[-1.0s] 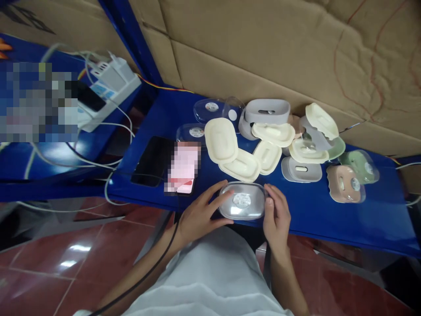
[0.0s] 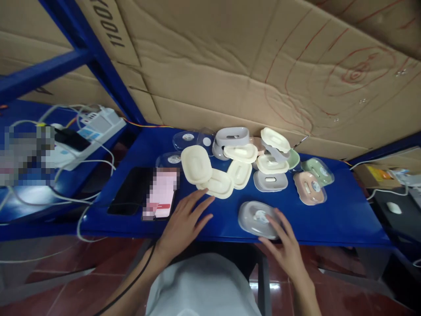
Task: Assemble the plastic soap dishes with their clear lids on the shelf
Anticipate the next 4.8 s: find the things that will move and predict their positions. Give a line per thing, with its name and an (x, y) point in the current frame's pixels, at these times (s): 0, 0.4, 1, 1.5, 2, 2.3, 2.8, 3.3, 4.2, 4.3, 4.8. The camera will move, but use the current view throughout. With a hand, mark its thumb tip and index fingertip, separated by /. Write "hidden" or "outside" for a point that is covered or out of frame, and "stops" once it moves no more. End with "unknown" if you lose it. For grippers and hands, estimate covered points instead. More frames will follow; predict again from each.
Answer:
grey soap dish: (259, 220) (309, 211) stops
clear lid with sticker: (261, 218) (310, 208) stops
grey soap dish: (270, 181) (270, 181) (259, 191) (274, 185) (222, 207) (218, 226) (215, 223) (219, 222) (225, 220) (224, 219) (229, 218)
cream soap dish tray: (196, 164) (196, 164) (196, 164) (196, 164) (196, 164) (194, 165) (240, 180) hidden hidden hidden hidden
left hand: (212, 218)/(217, 200) (217, 208)/(225, 194) (217, 217)/(227, 203) (241, 219)/(249, 201) (207, 229)/(211, 217) (200, 244)/(204, 235) (200, 241)/(197, 233) (205, 240)/(202, 229) (210, 236)/(212, 224) (210, 236)/(211, 224) (217, 232)/(217, 223)
right hand: (257, 237)/(260, 217) (290, 212)/(295, 198) (266, 201)/(265, 192) (278, 193)/(280, 188) (225, 225)/(214, 216) (188, 189)/(183, 169) (238, 202)/(234, 192) (239, 239)/(232, 238) (236, 241)/(231, 226) (235, 240)/(230, 224) (238, 237)/(231, 222)

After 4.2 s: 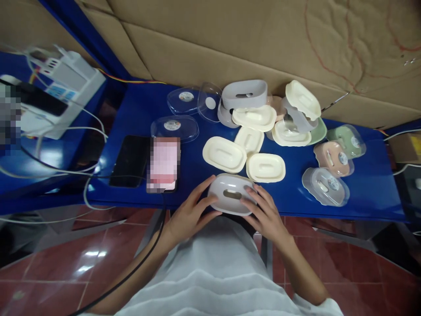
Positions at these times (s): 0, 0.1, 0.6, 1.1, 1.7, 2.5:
clear lid with sticker: (174, 128) (174, 128) (174, 128) (174, 128) (183, 128) (234, 189)
left hand: (217, 210)/(219, 200) (217, 210)/(218, 199) (224, 206)/(224, 198) (222, 205)/(219, 200) (224, 207)/(222, 193) (224, 207)/(224, 177)
right hand: (243, 214)/(239, 201) (243, 212)/(239, 199) (246, 209)/(240, 197) (198, 154)/(172, 132) (202, 135)/(195, 123) (238, 208)/(234, 194)

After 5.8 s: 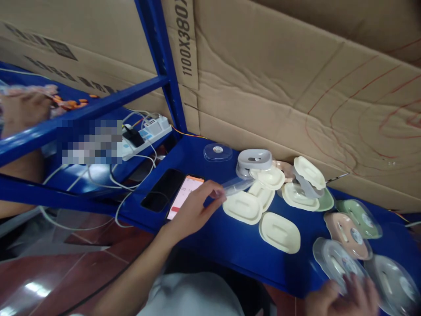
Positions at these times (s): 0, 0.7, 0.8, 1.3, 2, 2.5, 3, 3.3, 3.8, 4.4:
cream soap dish tray: (280, 233) (280, 233) (280, 233) (280, 233) (269, 231) (272, 235) stops
clear lid with sticker: (236, 186) (296, 234) (298, 236) (292, 217) (299, 219) (299, 219) (299, 219) (299, 219) (301, 219) (283, 215)
cream soap dish tray: (242, 207) (243, 205) (243, 205) (229, 215) (232, 207) (234, 211) (227, 218) hidden hidden hidden
grey soap dish: (255, 159) (255, 159) (255, 159) (255, 159) (255, 159) (260, 158) (239, 202) (230, 208) (232, 212) (233, 211)
left hand: (223, 198)/(224, 196) (230, 223)/(236, 209) (229, 223)/(233, 213) (221, 228)/(221, 224) (227, 224)/(231, 216) (227, 223)/(230, 220) (216, 224)/(221, 212) (218, 227)/(228, 215) stops
right hand: (320, 281)/(347, 274) (282, 247)/(305, 234) (286, 247)/(309, 234) (287, 228)/(304, 217) (270, 241)/(269, 229) (262, 180)/(260, 166) (247, 223)/(242, 214) (232, 230)/(229, 218) (277, 225)/(274, 210) (289, 228)/(288, 212)

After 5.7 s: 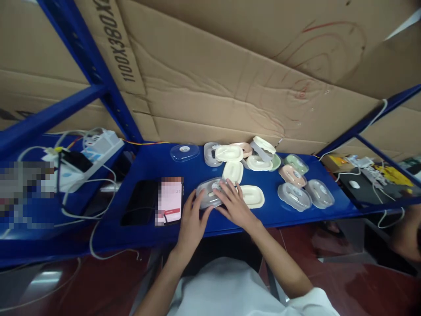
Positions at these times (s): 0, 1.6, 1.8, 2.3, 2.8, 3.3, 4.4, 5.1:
cream soap dish tray: (251, 197) (225, 195) (225, 195) (219, 199) (218, 198) (219, 197) hidden hidden
clear lid with sticker: (212, 191) hidden hidden (314, 167) stops
grey soap dish: (212, 194) hidden hidden (313, 168) stops
grey soap dish: (212, 154) (212, 154) (212, 154) (212, 154) (212, 154) (215, 151) (224, 193) (222, 195)
cream soap dish tray: (229, 154) (229, 154) (229, 154) (225, 153) (226, 149) (202, 170) stops
left hand: (209, 205)/(204, 190) (217, 210)/(221, 201) (217, 210)/(221, 203) (219, 213)/(219, 210) (218, 212)/(220, 210) (219, 211)/(221, 206) (221, 211)/(217, 191) (218, 212)/(220, 193)

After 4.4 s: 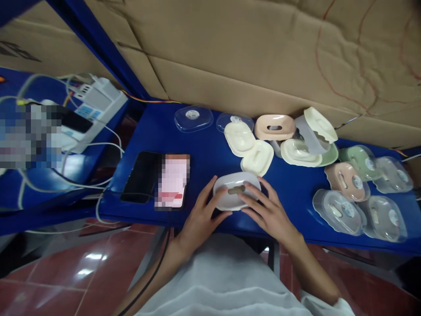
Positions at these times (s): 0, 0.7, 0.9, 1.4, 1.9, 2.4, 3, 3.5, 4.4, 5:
grey soap dish: (237, 191) (234, 194) (234, 193) (236, 196) (237, 195) (235, 196) (238, 198) (239, 197) (227, 126) (231, 129)
clear lid with sticker: (235, 122) (235, 122) (231, 122) (232, 152) (228, 128) (223, 123) (238, 196) (240, 194) (227, 122) (231, 126)
cream soap dish tray: (239, 139) (239, 139) (239, 139) (239, 139) (239, 139) (239, 139) (239, 139) (239, 139) (214, 168) (211, 181)
left hand: (229, 211)/(228, 188) (225, 209)/(232, 192) (226, 209)/(233, 193) (230, 212)/(213, 180) (230, 210)/(218, 179) (229, 211)/(220, 181) (227, 211)/(225, 183) (233, 214)/(226, 185) (228, 198)/(232, 182) (213, 201)/(229, 193)
right hand: (246, 210)/(238, 196) (262, 170)/(250, 157) (227, 139)/(231, 120) (243, 173)/(230, 163) (230, 164)/(231, 140) (223, 134)/(221, 132) (256, 209)/(263, 196) (254, 207)/(249, 191) (226, 136)/(231, 115) (216, 149)/(210, 133)

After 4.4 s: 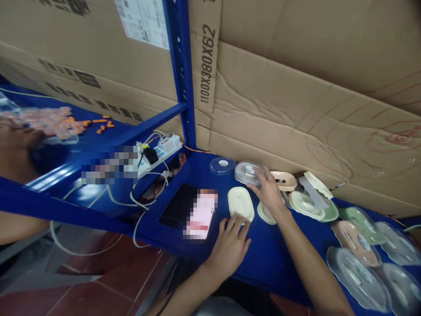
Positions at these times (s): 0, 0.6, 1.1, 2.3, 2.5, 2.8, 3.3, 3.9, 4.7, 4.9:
cream soap dish tray: (241, 205) (240, 217) (239, 220) (245, 218) (246, 217) (248, 218) (247, 222) (249, 226) (249, 232) (248, 232)
clear lid with sticker: (306, 202) (306, 202) (306, 202) (301, 198) (297, 197) (296, 196) (255, 224) (250, 226) (270, 204) (271, 204)
cream soap dish tray: (307, 205) (307, 205) (307, 205) (301, 203) (295, 202) (298, 208) (306, 221) stops
left hand: (248, 237)/(251, 221) (234, 238)/(248, 231) (238, 241)/(253, 238) (240, 235)/(248, 230) (242, 233)/(248, 227) (243, 232)/(248, 226) (242, 239)/(247, 217) (243, 239)/(247, 220) (240, 246)/(245, 244) (238, 245)/(243, 242)
right hand: (249, 182)/(254, 168) (243, 190)/(240, 178) (278, 232)/(266, 223) (300, 203)/(305, 197) (294, 202)/(304, 193) (298, 206)/(301, 197) (263, 245)/(263, 224) (258, 244)/(250, 227) (282, 227)/(276, 213) (289, 210)/(281, 198)

